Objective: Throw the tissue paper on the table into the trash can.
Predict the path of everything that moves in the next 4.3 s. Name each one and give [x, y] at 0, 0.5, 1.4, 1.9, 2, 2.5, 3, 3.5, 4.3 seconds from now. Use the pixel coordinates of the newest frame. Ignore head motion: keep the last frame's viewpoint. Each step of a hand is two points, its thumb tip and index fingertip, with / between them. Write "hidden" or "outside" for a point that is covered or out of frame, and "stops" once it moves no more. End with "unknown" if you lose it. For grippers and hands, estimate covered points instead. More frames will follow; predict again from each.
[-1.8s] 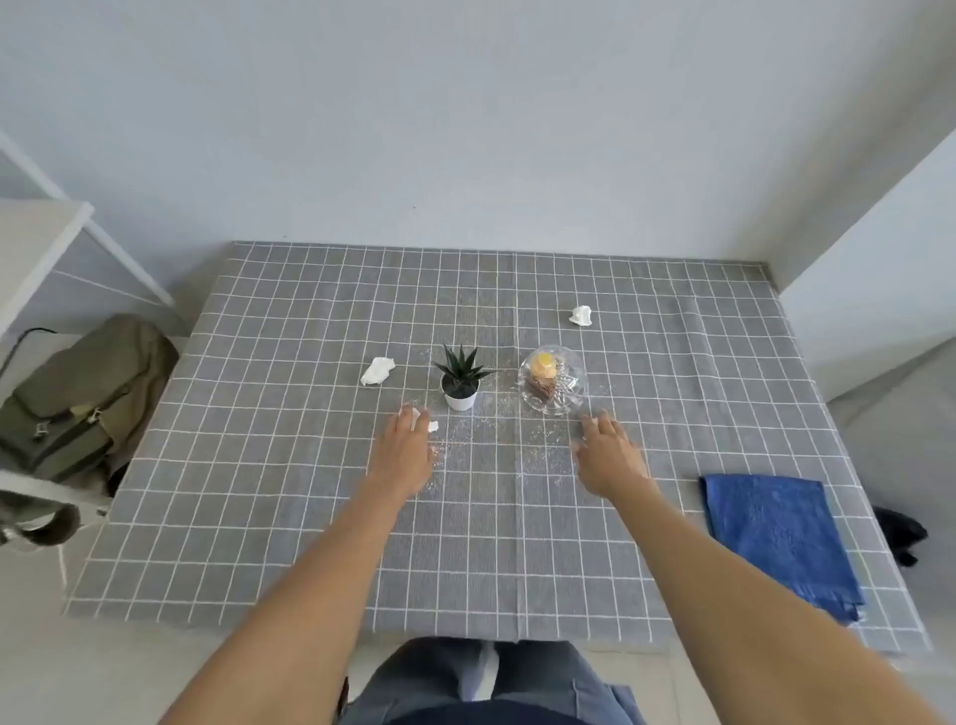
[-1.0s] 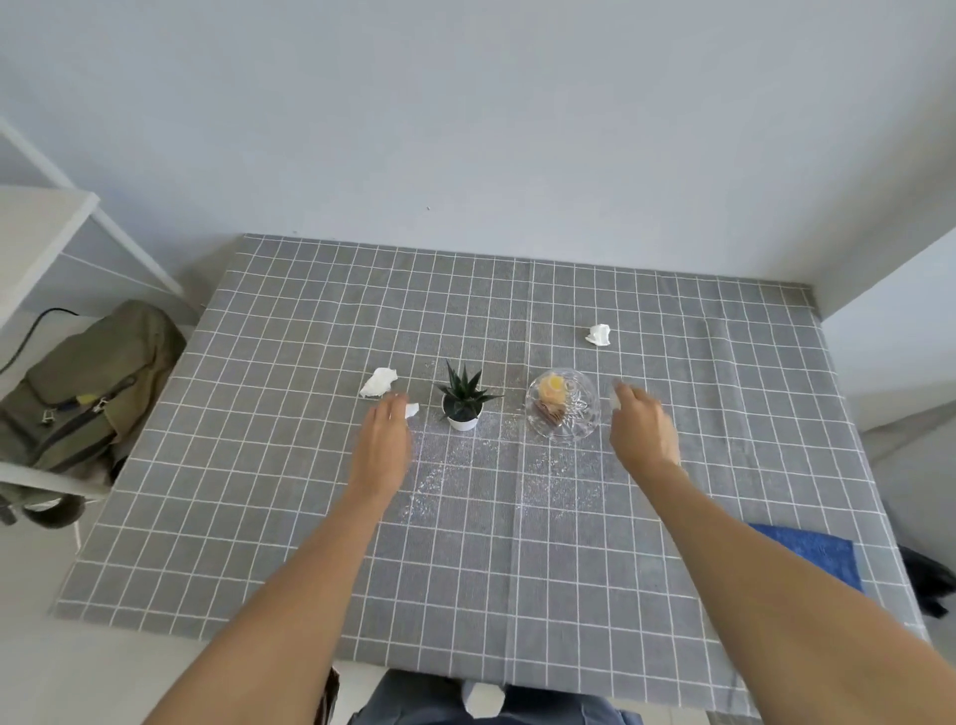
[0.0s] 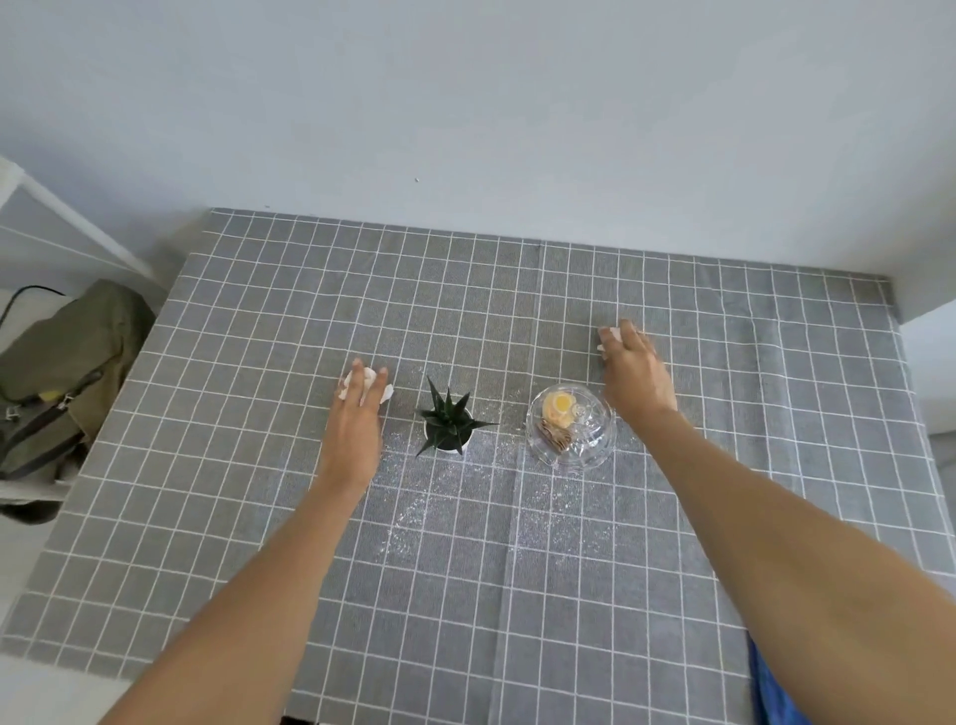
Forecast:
crumpled white tissue: [387, 393] [382, 410] [202, 533] outside outside outside outside outside [262, 714]
crumpled white tissue: [360, 383] [364, 396] [151, 545] outside outside outside outside outside [273, 692]
crumpled white tissue: [611, 338] [618, 338] [288, 443] [172, 697] outside [224, 702] [271, 664] [277, 676] [304, 665]
left hand: [364, 416]/[378, 368] [366, 432]/[375, 401] [140, 635]/[121, 588] outside outside outside outside outside outside
right hand: [614, 361]/[606, 327] [634, 360]/[610, 342] [315, 504]/[263, 487] outside outside outside outside/[219, 720] outside/[211, 711] [236, 720]/[218, 692]

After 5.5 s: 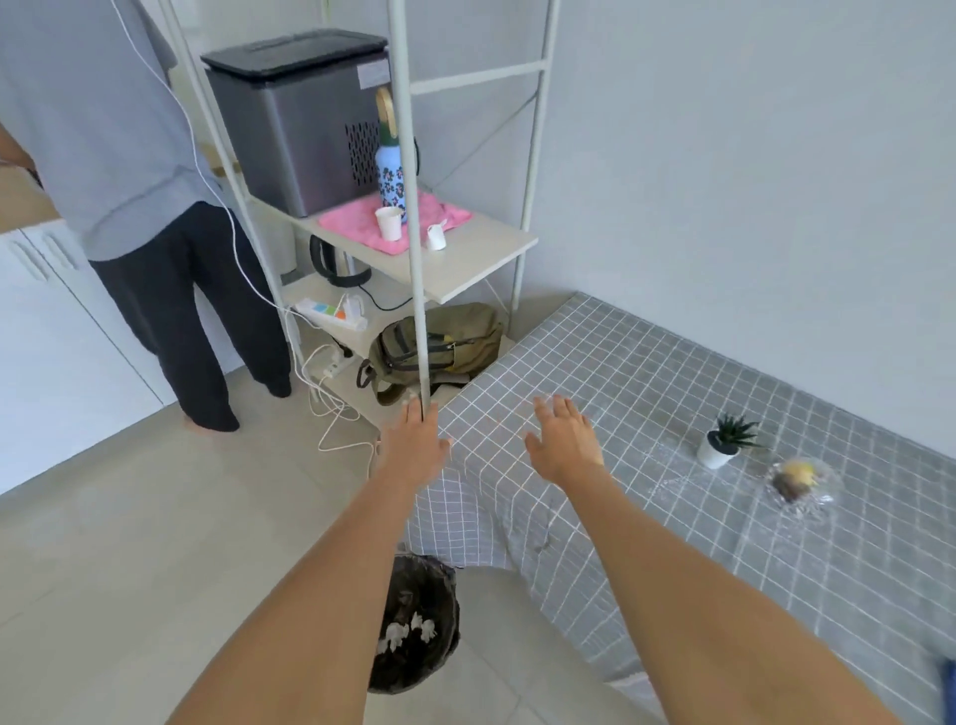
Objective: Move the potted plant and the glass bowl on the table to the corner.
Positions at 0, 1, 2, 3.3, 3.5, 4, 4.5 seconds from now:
small plant in white pot: [723, 444] [723, 444] [723, 444] [718, 440] [719, 439] [710, 430] [638, 400]
clear glass bowl with small items: [799, 484] [799, 484] [799, 484] [796, 474] [794, 475] [790, 473] [725, 421]
left hand: [448, 432]/[430, 396] [708, 450]/[703, 407] [720, 468]/[703, 444] [725, 465]/[715, 445] [726, 465]/[715, 444] [718, 456]/[705, 436] [646, 422]/[630, 404]
right hand: [528, 426]/[539, 389] [806, 497]/[823, 471] [776, 484]/[819, 462] [758, 475]/[813, 459] [759, 479]/[812, 462] [757, 480]/[809, 462] [699, 437]/[738, 410]

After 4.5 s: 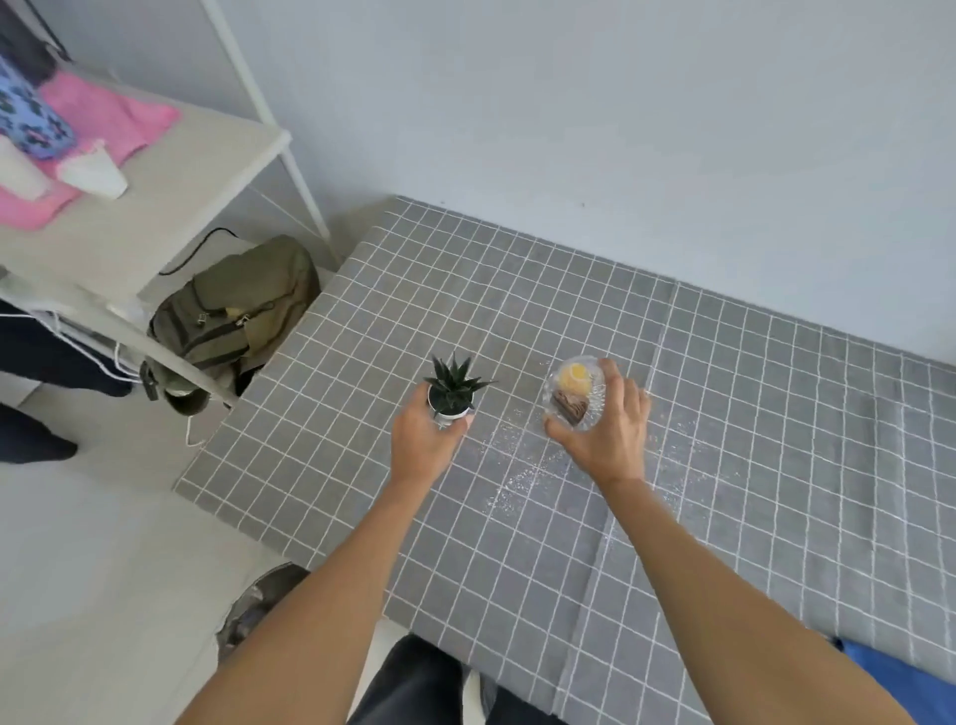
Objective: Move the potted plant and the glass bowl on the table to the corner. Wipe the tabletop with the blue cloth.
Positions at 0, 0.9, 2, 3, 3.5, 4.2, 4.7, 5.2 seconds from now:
small plant in white pot: [451, 395] [319, 367] [332, 349] [325, 343] stops
clear glass bowl with small items: [577, 392] [412, 313] [388, 292] stops
blue cloth: [904, 688] [904, 688] [904, 688] [904, 688] [904, 688] outside outside outside
left hand: [474, 415]/[453, 390] [338, 376]/[316, 362] [351, 366]/[317, 343] [537, 420]/[504, 361] [664, 511]/[654, 448] [737, 680]/[732, 599] stops
right hand: [548, 417]/[597, 364] [387, 335]/[415, 282] [372, 323]/[394, 255] [630, 435]/[657, 399] [796, 600]/[846, 578] [835, 706]/outside [866, 712]/[949, 713] [892, 713]/[944, 699]

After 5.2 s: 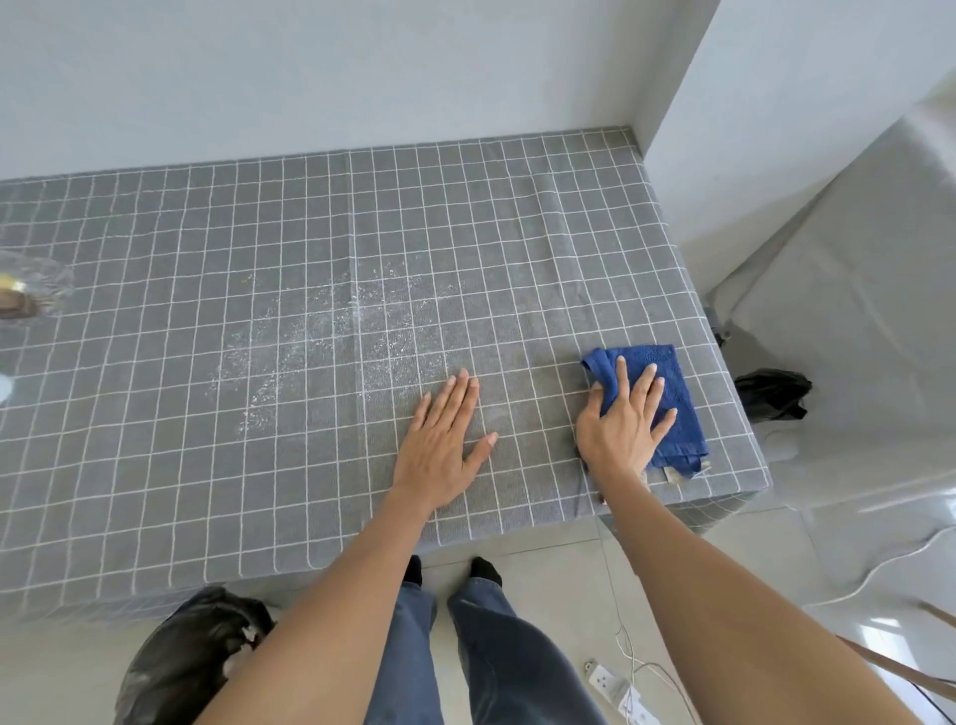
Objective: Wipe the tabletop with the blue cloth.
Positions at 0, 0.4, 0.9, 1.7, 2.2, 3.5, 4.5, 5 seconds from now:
blue cloth: [644, 408] [548, 382] [301, 339] [155, 325] [180, 329] [153, 364] [153, 378] [194, 368]
left hand: [492, 432]/[469, 379] [390, 423]/[359, 374] [199, 379]/[170, 341] [163, 363]/[159, 328] [164, 364]/[161, 328] [164, 363]/[157, 325] [159, 363]/[156, 328] [148, 378]/[143, 341]
right hand: [600, 389]/[626, 360] [528, 360]/[548, 333] [345, 342]/[364, 306] [212, 353]/[236, 309] [244, 350]/[256, 316] [222, 375]/[238, 348] [222, 382]/[236, 356] [273, 355]/[295, 335]

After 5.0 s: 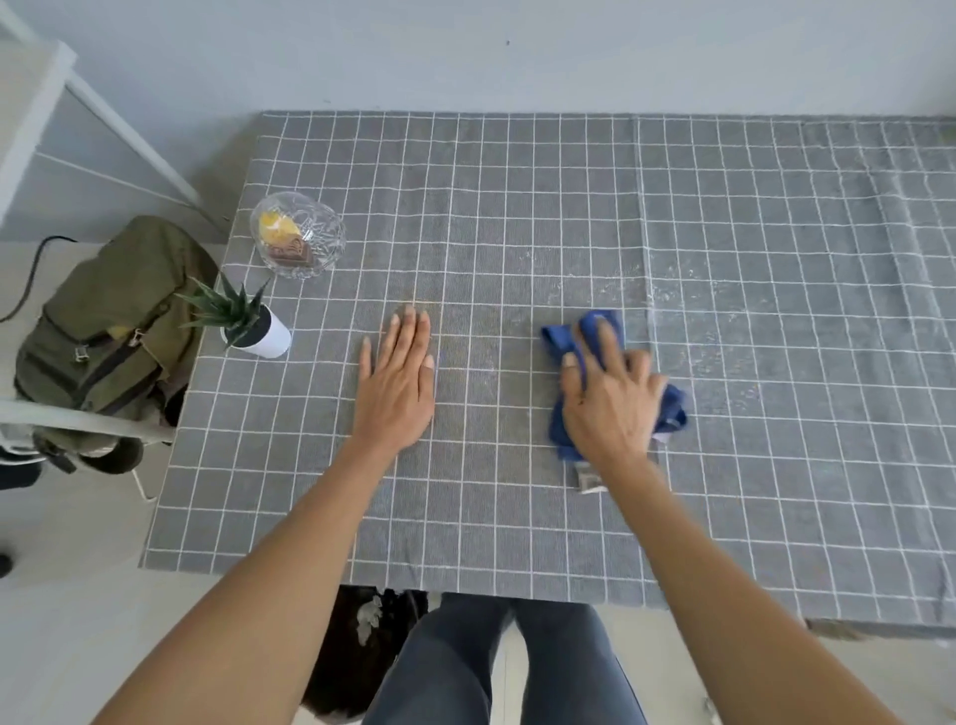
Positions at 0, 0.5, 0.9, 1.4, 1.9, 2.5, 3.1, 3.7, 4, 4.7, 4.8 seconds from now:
blue cloth: [609, 389] [512, 398] [627, 362] [548, 385] [777, 393] [536, 299] [575, 295] [738, 320] [576, 323] [687, 327] [717, 328]
left hand: [424, 354]/[418, 312] [418, 358]/[417, 313] [416, 358]/[415, 313] [441, 346]/[435, 305] [439, 347]/[433, 303] [470, 273]/[468, 233] stops
right hand: [573, 355]/[582, 331] [477, 396]/[482, 363] [601, 338]/[612, 314] [523, 373]/[536, 342] [758, 368]/[770, 345] [510, 279]/[520, 250] [552, 273]/[567, 249] [726, 291]/[740, 281] [557, 303]/[562, 286] [666, 304]/[666, 288] [694, 303]/[693, 289]

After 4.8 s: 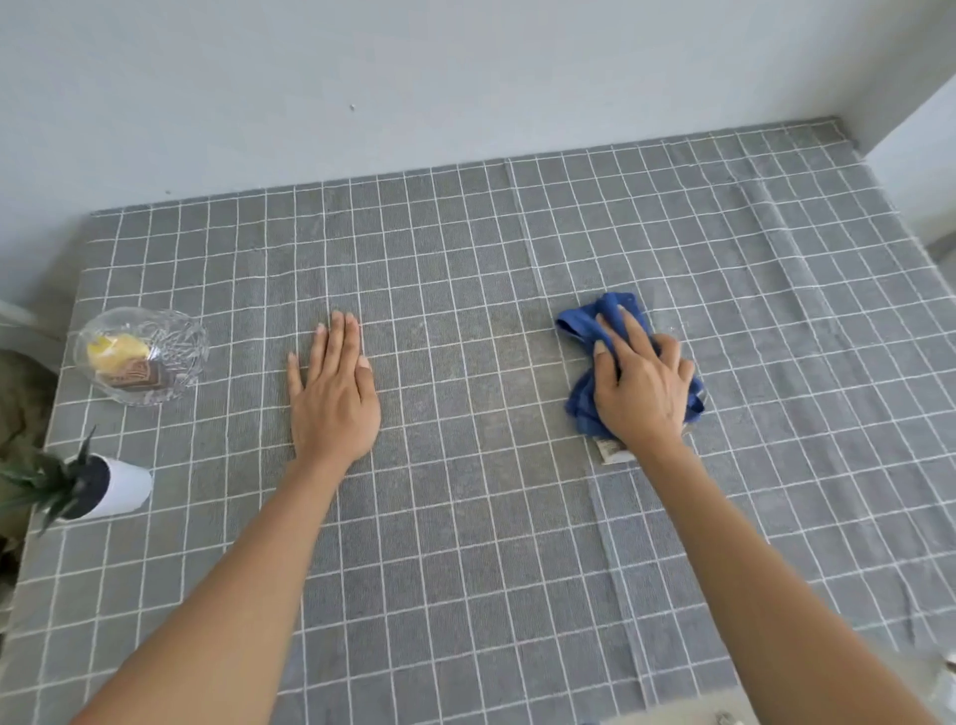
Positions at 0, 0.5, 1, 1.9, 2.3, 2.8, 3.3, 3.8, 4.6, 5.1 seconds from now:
blue cloth: [629, 368] [628, 341] [452, 362] [529, 355] [650, 330] [672, 338] [440, 439] [656, 393] [553, 473] [697, 446]
left hand: [356, 360]/[344, 316] [355, 359]/[342, 313] [356, 360]/[342, 316] [356, 361]/[342, 316] [357, 360]/[343, 316] [356, 361]/[341, 316] [340, 420]/[323, 373] [337, 421]/[322, 373] [349, 485]/[333, 432] [398, 470]/[378, 417]
right hand: [600, 348]/[599, 329] [602, 315]/[605, 297] [424, 353]/[421, 333] [501, 340]/[500, 322] [635, 300]/[638, 290] [656, 310]/[658, 298] [410, 425]/[418, 399] [632, 373]/[642, 341] [525, 465]/[530, 424] [678, 423]/[678, 387]

